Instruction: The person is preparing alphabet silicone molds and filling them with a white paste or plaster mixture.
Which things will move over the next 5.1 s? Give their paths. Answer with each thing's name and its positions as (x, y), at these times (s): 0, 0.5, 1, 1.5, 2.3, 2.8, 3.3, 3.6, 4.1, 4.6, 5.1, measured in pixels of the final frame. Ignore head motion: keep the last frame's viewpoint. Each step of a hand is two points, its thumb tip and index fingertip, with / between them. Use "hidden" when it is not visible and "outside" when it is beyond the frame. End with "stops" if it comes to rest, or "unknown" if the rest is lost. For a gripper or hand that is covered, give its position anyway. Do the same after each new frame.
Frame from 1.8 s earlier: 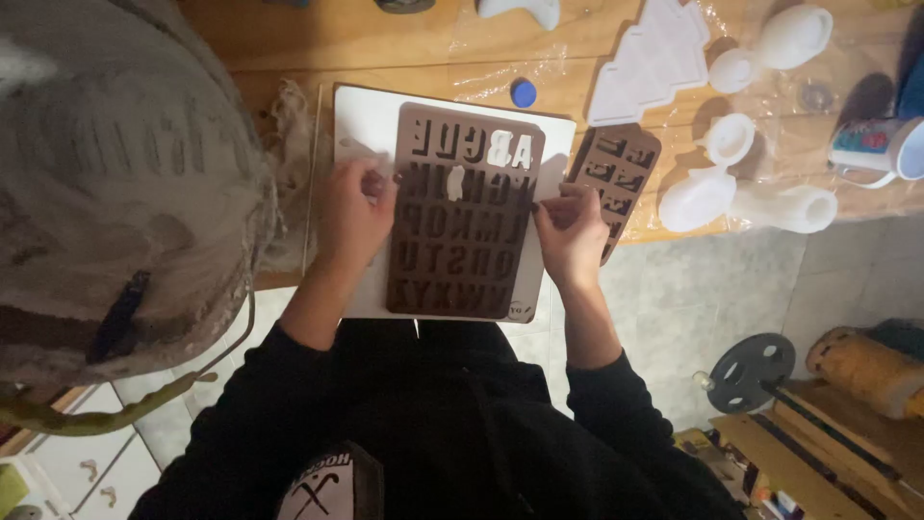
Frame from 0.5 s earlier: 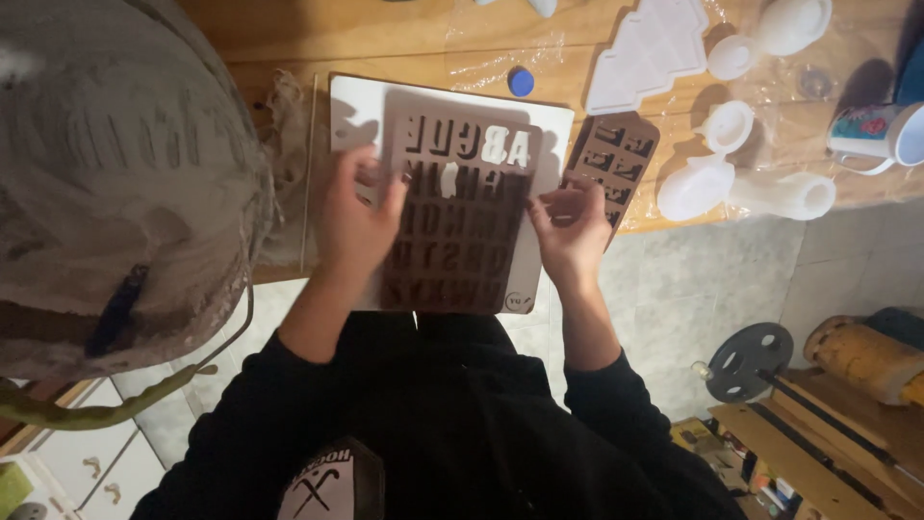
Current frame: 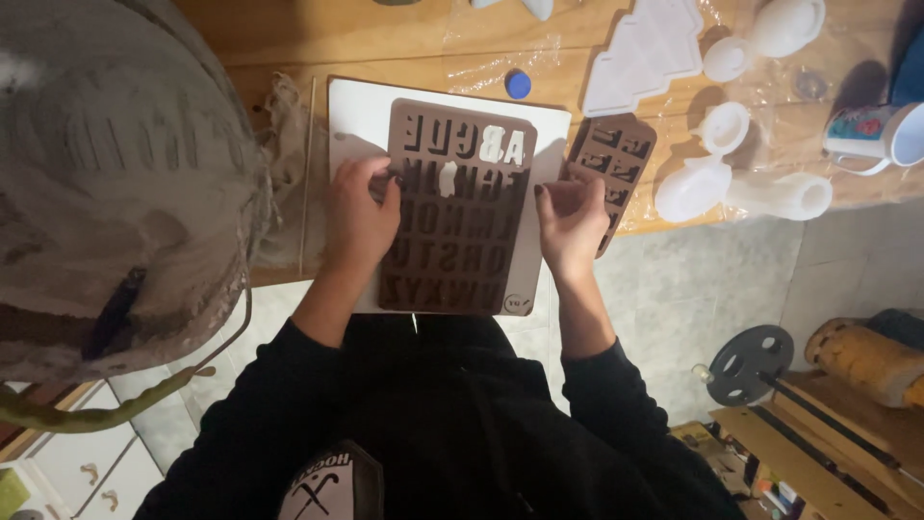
left hand: (393, 181)/(387, 163) (390, 181)/(385, 161) (393, 181)/(387, 162) (396, 179)/(390, 159) (292, 295)/(291, 283) (317, 313)/(315, 297) (321, 311)/(320, 291) (321, 311)/(322, 293) (343, 299)/(340, 275) (368, 285)/(354, 226) (377, 301)/(365, 242)
right hand: (542, 189)/(570, 170) (542, 186)/(566, 166) (483, 233)/(500, 192) (467, 202)/(466, 156) (444, 153)/(434, 121) (463, 196)/(470, 140) (462, 202)/(466, 152) (458, 212)/(467, 164) (534, 216)/(439, 200) (324, 301)/(292, 211) (499, 214)/(518, 138)

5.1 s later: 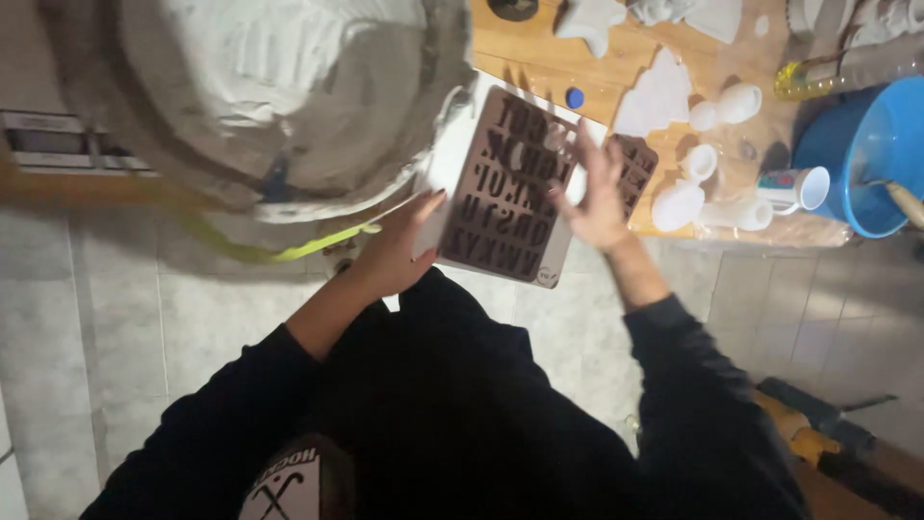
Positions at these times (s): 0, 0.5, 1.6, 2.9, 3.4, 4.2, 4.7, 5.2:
left hand: (435, 252)/(443, 193) (449, 275)/(443, 206) (451, 272)/(444, 201) (444, 276)/(446, 212) (445, 280)/(446, 215) (444, 281)/(445, 214) (444, 273)/(442, 204) (440, 270)/(438, 203)
right hand: (556, 187)/(589, 124) (519, 196)/(533, 132) (620, 145)/(581, 112) (505, 208)/(550, 157) (488, 220)/(537, 173) (504, 203)/(540, 175) (621, 189)/(618, 106) (514, 200)/(547, 99)

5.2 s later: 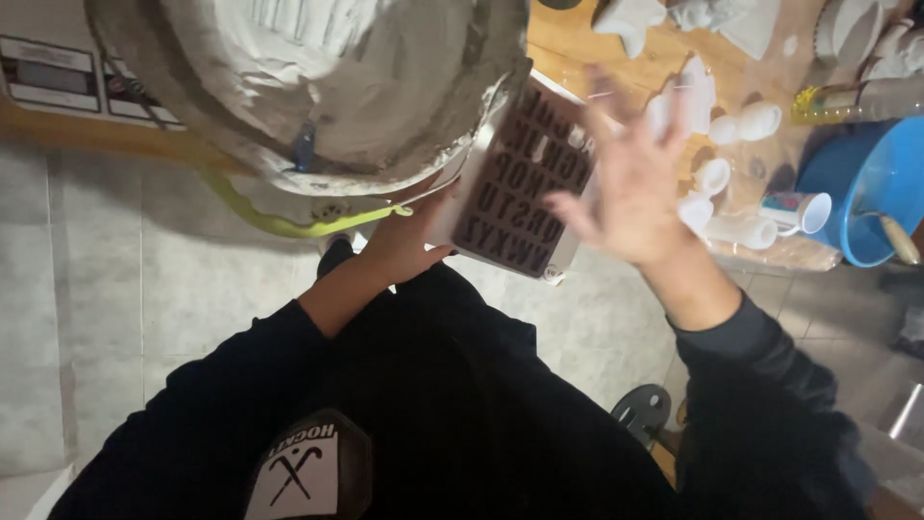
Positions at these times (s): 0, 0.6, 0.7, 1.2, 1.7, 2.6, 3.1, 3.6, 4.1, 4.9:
brown silicone alphabet mold: (525, 179) (525, 179) (518, 177) (508, 169) (528, 157) (512, 151) (525, 158) stops
left hand: (450, 254)/(456, 186) (457, 247)/(443, 203) (430, 253)/(415, 245) (419, 222)/(407, 213) (496, 79)/(527, 38) (463, 202)/(478, 169) (464, 200)/(479, 169) (470, 209)/(489, 175) (465, 220)/(479, 171) (463, 212)/(476, 173)
right hand: (547, 190)/(599, 89) (586, 192)/(635, 149) (610, 161)/(656, 123) (599, 153)/(643, 95) (540, 273)/(601, 250) (568, 184)/(557, 153) (571, 192)/(563, 159) (635, 195)/(649, 121) (506, 181)/(534, 94) (563, 206)/(574, 159)

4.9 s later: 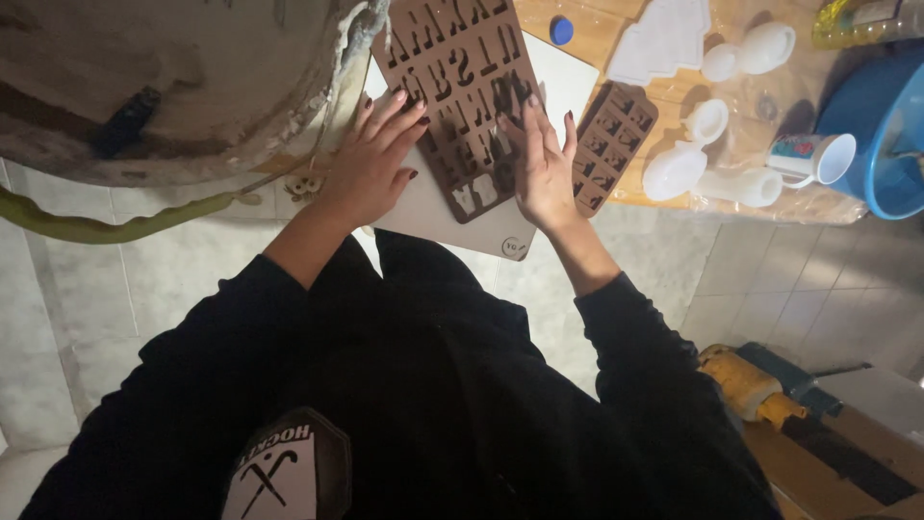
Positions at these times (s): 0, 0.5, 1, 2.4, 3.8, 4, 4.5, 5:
left hand: (414, 173)/(424, 126) (414, 173)/(420, 124) (412, 178)/(425, 131) (420, 186)/(428, 142) (412, 178)/(428, 132) (421, 182)/(427, 138) stops
right hand: (529, 159)/(534, 102) (525, 161)/(504, 118) (563, 114)/(595, 24) (495, 225)/(488, 186) (428, 147)/(392, 78) (540, 184)/(553, 120) (501, 250)/(497, 218) (571, 231)/(574, 186)

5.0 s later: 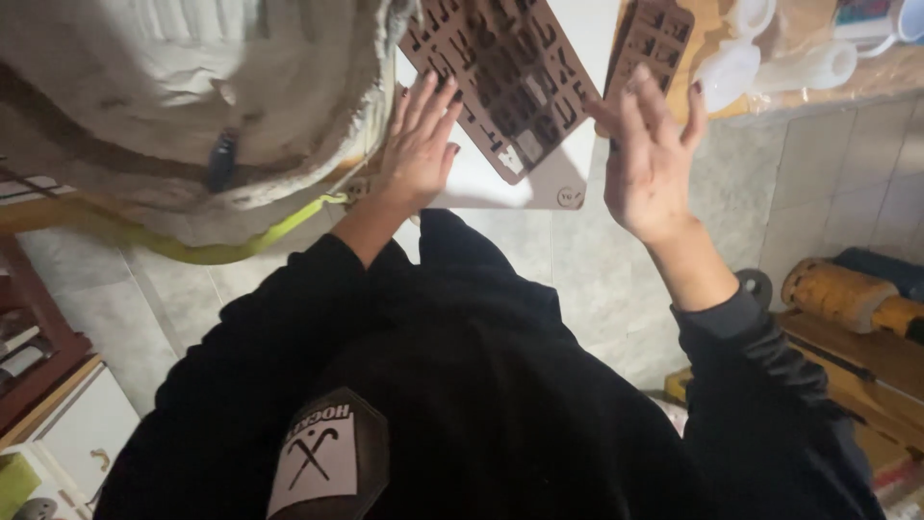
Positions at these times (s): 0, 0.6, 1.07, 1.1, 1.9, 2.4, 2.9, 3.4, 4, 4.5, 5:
left hand: (459, 147)/(458, 99) (453, 147)/(449, 101) (461, 151)/(461, 103) (462, 151)/(461, 103) (446, 13)/outside (412, 114)/(390, 74) (436, 202)/(439, 197) (382, 187)/(393, 178) (384, 181)/(396, 170) (301, 201)/(302, 182) (363, 171)/(367, 154)
right hand: (629, 145)/(624, 90) (526, 100)/(526, 31) (537, 200)/(531, 163) (535, 202)/(528, 165) (561, 144)/(617, 118) (592, 39)/outside outside (432, 66)/outside (416, 78)/(378, 19) (308, 148)/(289, 132) (422, 99)/(430, 85)

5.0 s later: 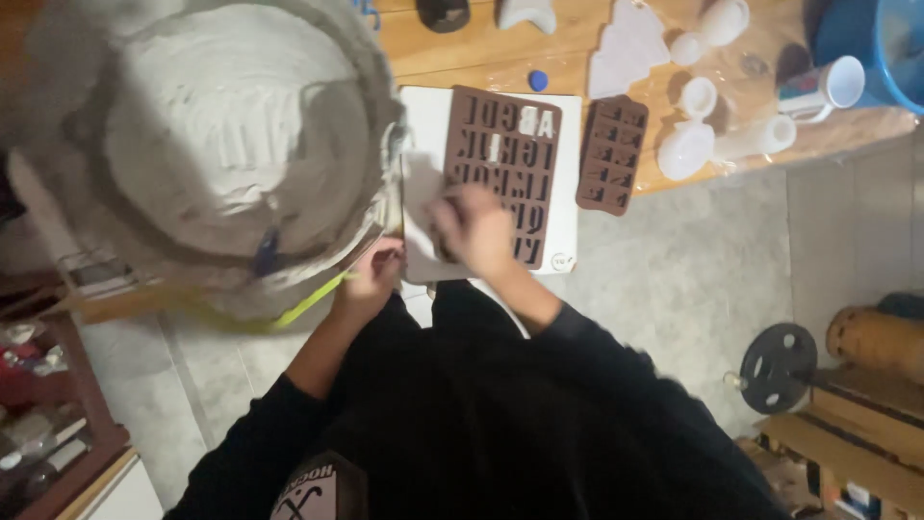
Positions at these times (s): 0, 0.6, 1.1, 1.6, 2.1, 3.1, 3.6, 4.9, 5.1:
brown silicone alphabet mold: (500, 176) (516, 183) (510, 186) (505, 184) (501, 188) (509, 192) stops
blue-handled spoon: (273, 230) (273, 230) (273, 230) (273, 230) (273, 230) (311, 209) (298, 130) (431, 107) (655, 106)
left hand: (398, 259)/(401, 246) (463, 157)/(457, 155) (456, 153)/(451, 149) (447, 149)/(445, 141) (448, 155)/(447, 143) (326, 294)/(320, 285) (319, 289)/(313, 270) (366, 271)/(364, 265) (385, 266)/(378, 257)
right hand: (444, 206)/(449, 196) (561, 167)/(572, 162) (556, 166)/(564, 161) (556, 163)/(562, 158) (557, 164)/(564, 157) (304, 195)/(314, 190) (293, 153)/(287, 151) (476, 40)/(464, 65) (730, 66)/(704, 78)

